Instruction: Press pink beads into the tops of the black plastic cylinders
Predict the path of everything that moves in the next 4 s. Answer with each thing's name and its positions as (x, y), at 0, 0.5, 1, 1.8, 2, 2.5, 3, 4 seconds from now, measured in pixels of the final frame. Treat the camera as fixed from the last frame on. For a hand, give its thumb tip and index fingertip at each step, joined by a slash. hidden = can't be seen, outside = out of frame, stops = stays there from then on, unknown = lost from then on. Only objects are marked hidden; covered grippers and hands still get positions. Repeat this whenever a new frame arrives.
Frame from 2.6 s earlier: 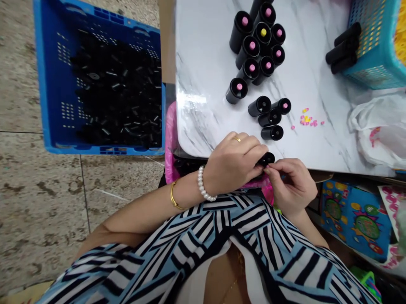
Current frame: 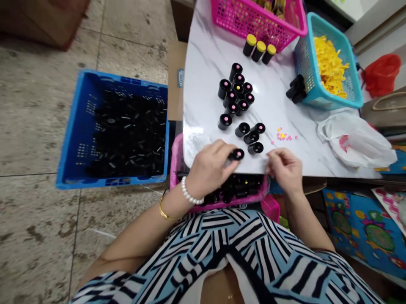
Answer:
black plastic cylinder: (237, 155) (229, 138) stops
black plastic cylinder: (256, 148) (257, 148) (260, 161) (260, 161) (260, 161) (256, 160) (254, 150) (254, 150)
black plastic cylinder: (242, 130) (242, 130) (242, 130) (242, 130) (242, 130) (242, 130) (242, 130) (257, 159)
small pink bead: (239, 155) (230, 137) stops
small pink bead: hidden hidden (270, 164) (263, 161) (261, 160) (257, 159) (256, 149) (256, 149)
left hand: (237, 158)/(237, 151) (264, 161)/(253, 144) (260, 165)/(261, 157) (262, 164)/(259, 156) (260, 163)/(258, 156) (257, 161)/(257, 155) (247, 142)/(251, 134) (254, 163)/(258, 158)
right hand: (270, 153)/(268, 155) (263, 164)/(267, 152) (271, 164)/(270, 164) (263, 163)/(262, 161) (262, 159)/(265, 159) (263, 160)/(263, 158) (280, 144)/(279, 139) (277, 162)/(277, 154)

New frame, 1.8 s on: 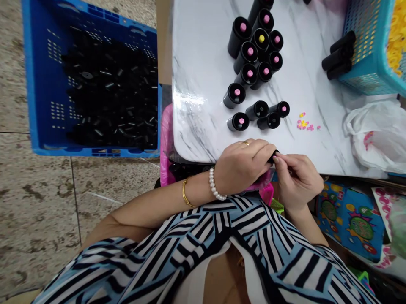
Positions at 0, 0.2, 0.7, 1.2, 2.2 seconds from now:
black plastic cylinder: (273, 156) (273, 156) (270, 155) (275, 146) (275, 146)
black plastic cylinder: (258, 110) (258, 110) (258, 110) (258, 110) (268, 152)
small pink bead: (279, 158) (276, 157) (271, 154) (277, 145) (277, 145)
left hand: (276, 161)/(272, 149) (274, 160)/(272, 150) (270, 157)/(271, 148) (267, 133)/(275, 121) (265, 158)/(271, 152)
right hand: (277, 159)/(276, 157) (276, 153)/(280, 154) (277, 155)/(277, 152) (299, 135)/(298, 128) (290, 156)/(292, 146)

